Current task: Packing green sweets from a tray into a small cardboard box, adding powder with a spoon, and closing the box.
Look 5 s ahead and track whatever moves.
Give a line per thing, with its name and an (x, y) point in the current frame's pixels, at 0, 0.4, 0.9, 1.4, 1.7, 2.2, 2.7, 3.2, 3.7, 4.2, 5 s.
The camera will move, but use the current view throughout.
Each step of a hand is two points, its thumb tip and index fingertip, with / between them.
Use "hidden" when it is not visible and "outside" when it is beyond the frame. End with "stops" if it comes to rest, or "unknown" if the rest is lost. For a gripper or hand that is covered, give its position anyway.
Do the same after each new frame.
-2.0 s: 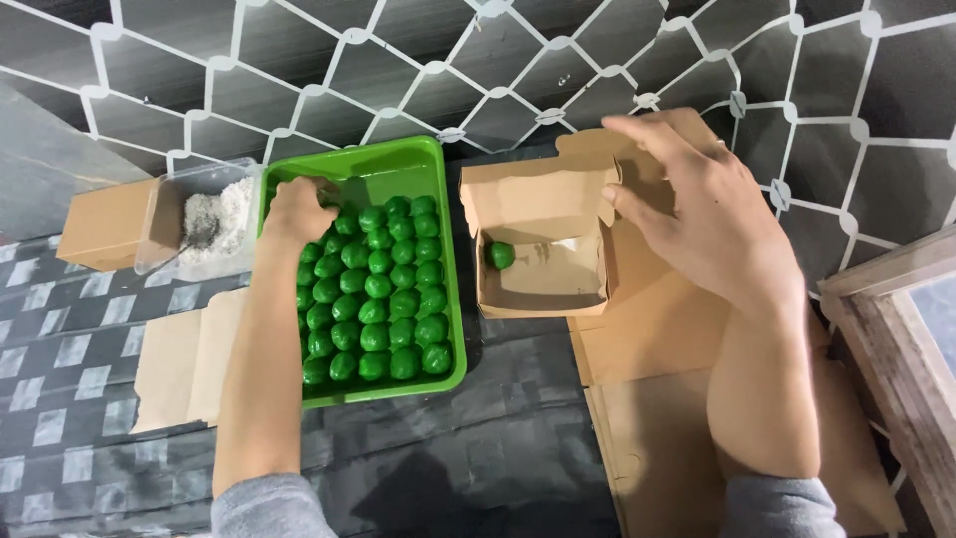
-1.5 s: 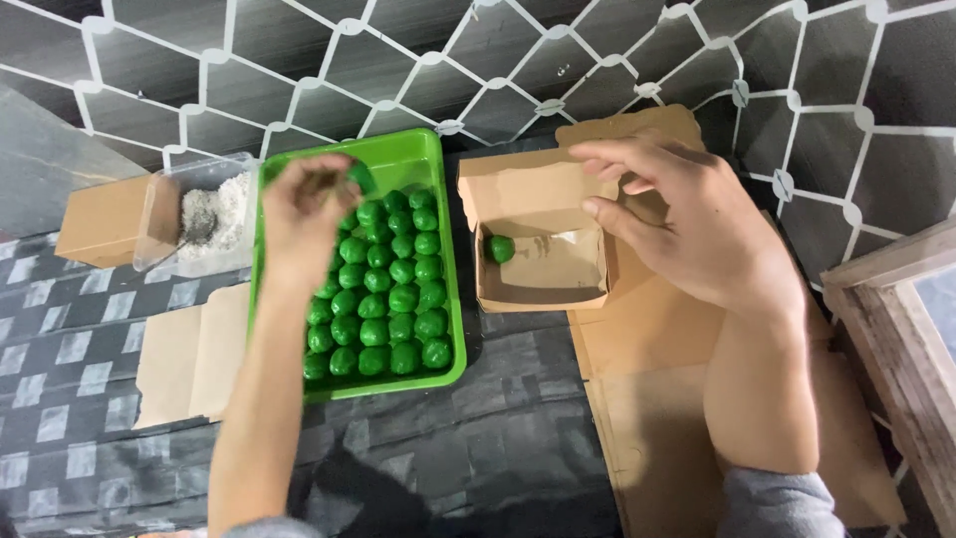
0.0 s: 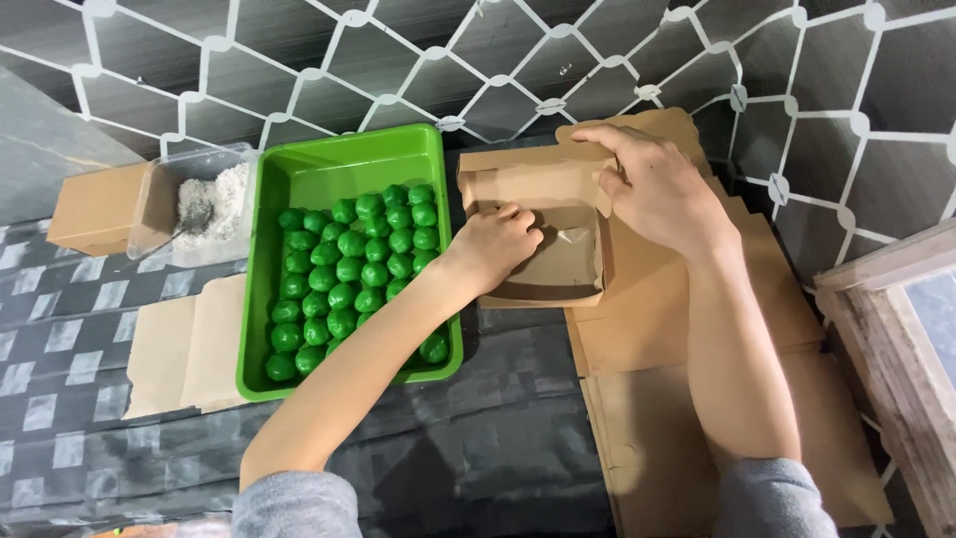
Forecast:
round green sweet: (290, 220) hidden hidden hidden (294, 191) (522, 263) (554, 251) (551, 245) (546, 238) stops
round green sweet: (344, 212) (344, 212) (344, 212) (344, 212) (344, 212) (344, 212) (344, 212) (344, 212) (344, 212) (347, 208) (377, 205)
left hand: (508, 249)/(514, 250) (306, 158)/(312, 146) (276, 232)/(317, 202) (275, 228)/(302, 216) (293, 215)/(287, 188) (510, 273)/(521, 249) (516, 253)/(543, 240) (530, 247)/(537, 243) (461, 200)/(463, 204) (341, 218)/(339, 207) (382, 218)/(382, 189)
right hand: (606, 177)/(576, 138) (597, 177)/(577, 120) (599, 178)/(585, 125) (594, 178)/(579, 121) (597, 176)/(581, 117) (590, 188)/(575, 135) (600, 181)/(573, 138) (600, 180)/(574, 139) (605, 181)/(575, 128) (609, 178)/(597, 108) (598, 187)/(589, 125)

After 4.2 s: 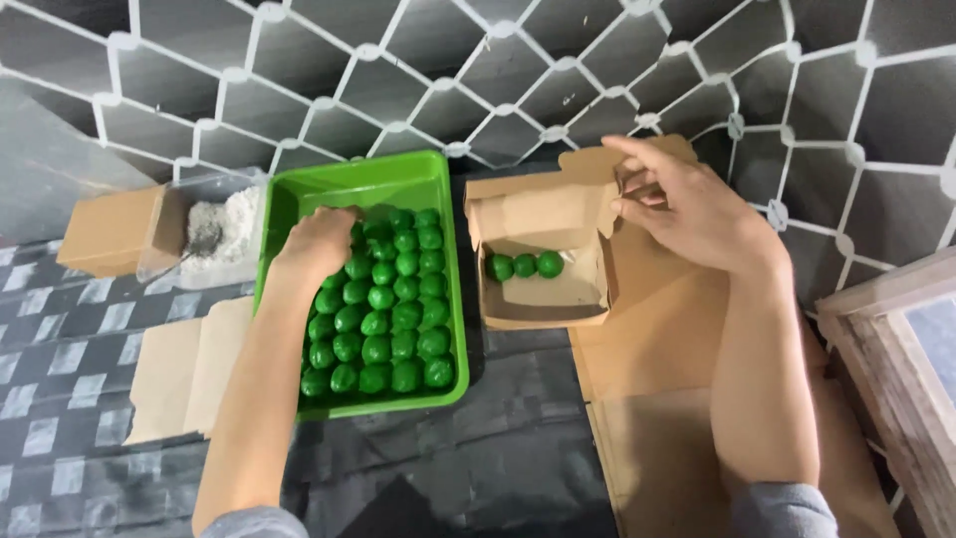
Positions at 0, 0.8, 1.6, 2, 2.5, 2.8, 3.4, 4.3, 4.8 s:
round green sweet: (356, 232) (387, 232) (582, 260) (586, 252) (580, 266) stops
left hand: (349, 242)/(347, 231) (392, 244)/(393, 217) (543, 264)/(568, 259) (535, 257)/(562, 267) (554, 266)/(561, 267) (593, 299)/(573, 299) (475, 256)/(499, 236) (581, 361)/(546, 309) (600, 328)/(552, 291)
right hand: (617, 208)/(603, 141) (606, 217)/(596, 157) (601, 218)/(576, 167) (610, 208)/(576, 171) (622, 203)/(589, 172) (610, 188)/(570, 160) (658, 198)/(647, 138) (621, 208)/(601, 163) (610, 215)/(609, 139)

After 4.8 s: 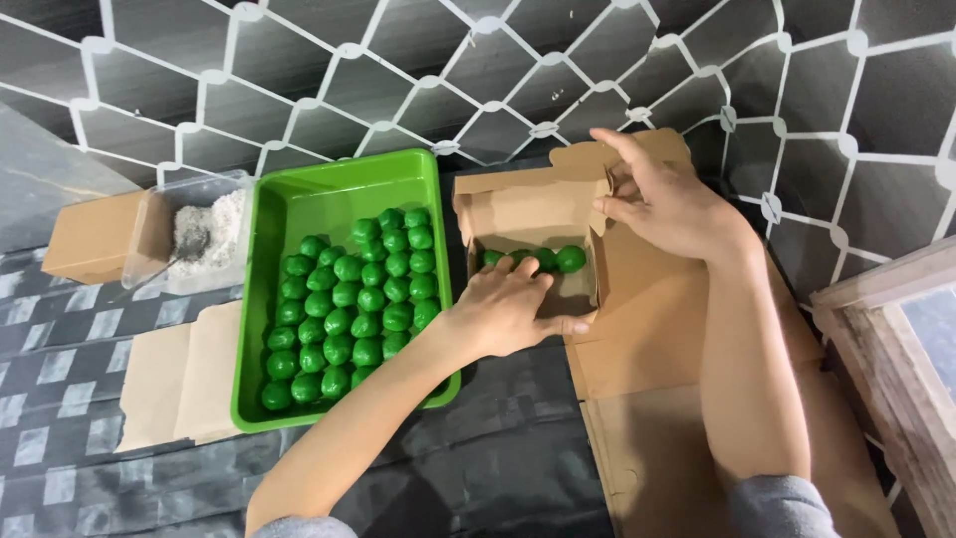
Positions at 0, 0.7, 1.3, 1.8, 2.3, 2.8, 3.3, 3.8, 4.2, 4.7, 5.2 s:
round green sweet: (364, 230) (364, 230) (364, 230) (364, 230) (356, 226) (349, 221) (508, 302) hidden hidden hidden hidden
left hand: (588, 325)/(542, 288) (536, 327)/(523, 293) (497, 333)/(505, 321) (472, 327)/(474, 304) (338, 240)/(375, 216) (346, 238)/(347, 211) (498, 314)/(503, 288) (469, 306)/(497, 291) (469, 308)/(487, 291) (465, 306)/(497, 278) (481, 302)/(502, 301)
right hand: (596, 211)/(593, 133) (598, 234)/(604, 209) (612, 249)/(654, 250) (573, 274)/(562, 249) (585, 267)/(553, 221) (581, 287)/(555, 233) (601, 204)/(600, 162) (572, 209)/(562, 172) (593, 204)/(561, 175) stops

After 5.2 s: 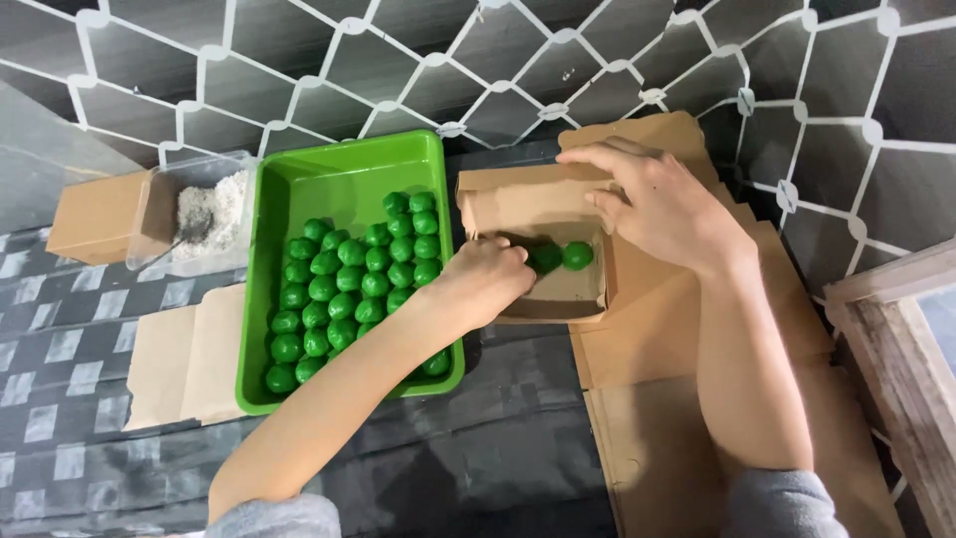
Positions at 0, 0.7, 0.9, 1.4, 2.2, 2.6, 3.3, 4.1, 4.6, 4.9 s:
round green sweet: (396, 203) (396, 203) (396, 203) (396, 203) (382, 199) (526, 282) (529, 287) (521, 284) stops
left hand: (485, 289)/(506, 288) (478, 291)/(502, 280) (515, 302)/(527, 287) (350, 208)/(412, 180) (376, 222)/(386, 183) (512, 291)/(536, 264) (514, 290)/(528, 272) (389, 210)/(392, 197) (376, 215)/(434, 191) (376, 205)/(404, 193)
right hand: (596, 193)/(563, 160) (595, 196)/(552, 159) (592, 199)/(572, 144) (614, 186)/(594, 135) (630, 175)/(620, 120) (602, 211)/(596, 148) (607, 217)/(596, 155) (597, 229)/(589, 145) (602, 237)/(589, 157) (611, 234)/(594, 155)

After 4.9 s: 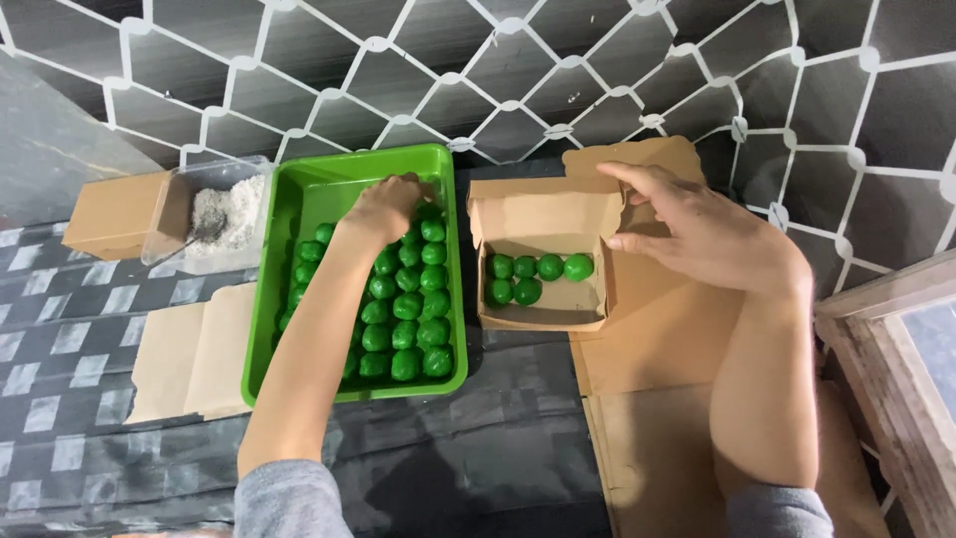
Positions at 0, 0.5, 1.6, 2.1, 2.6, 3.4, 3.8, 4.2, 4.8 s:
round green sweet: (427, 211) (410, 184) hidden (560, 293) stops
round green sweet: (433, 230) (433, 230) (433, 230) (433, 230) (433, 230) (433, 230) (433, 230) (437, 231) (518, 293)
left hand: (387, 212)/(414, 203) (411, 207)/(415, 164) (554, 302)/(559, 284) (555, 299)/(556, 261) (419, 250)/(430, 224) (378, 231)/(378, 231) (397, 231)/(377, 241) (427, 232)/(431, 231) (530, 305)/(534, 286)
right hand: (615, 244)/(601, 170) (607, 237)/(593, 167) (614, 213)/(587, 171) (621, 213)/(589, 180) (696, 212)/(681, 142) (676, 242)/(661, 174) (664, 255)/(645, 182) (661, 257)/(638, 184) (636, 242)/(619, 174)

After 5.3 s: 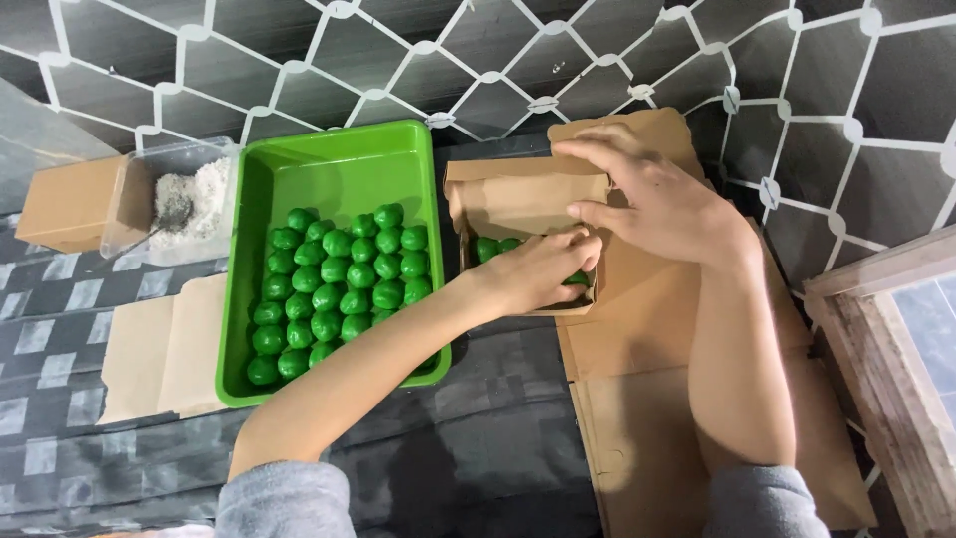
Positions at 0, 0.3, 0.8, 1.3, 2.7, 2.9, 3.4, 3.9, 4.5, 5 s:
left hand: (574, 292)/(578, 270) (577, 278)/(576, 252) (562, 297)/(578, 276) (561, 285)/(568, 237) (553, 301)/(538, 316) (509, 273)/(534, 273) (505, 304)/(483, 306) (568, 320)/(502, 288) (600, 332)/(561, 295) (525, 278)/(523, 274)
right hand: (577, 205)/(557, 148) (569, 210)/(553, 149) (570, 209)/(556, 151) (588, 195)/(562, 151) (599, 189)/(565, 142) (595, 197)/(568, 153) (579, 189)/(559, 148) (575, 198)/(559, 149) (577, 204)/(551, 149) (605, 185)/(591, 120)

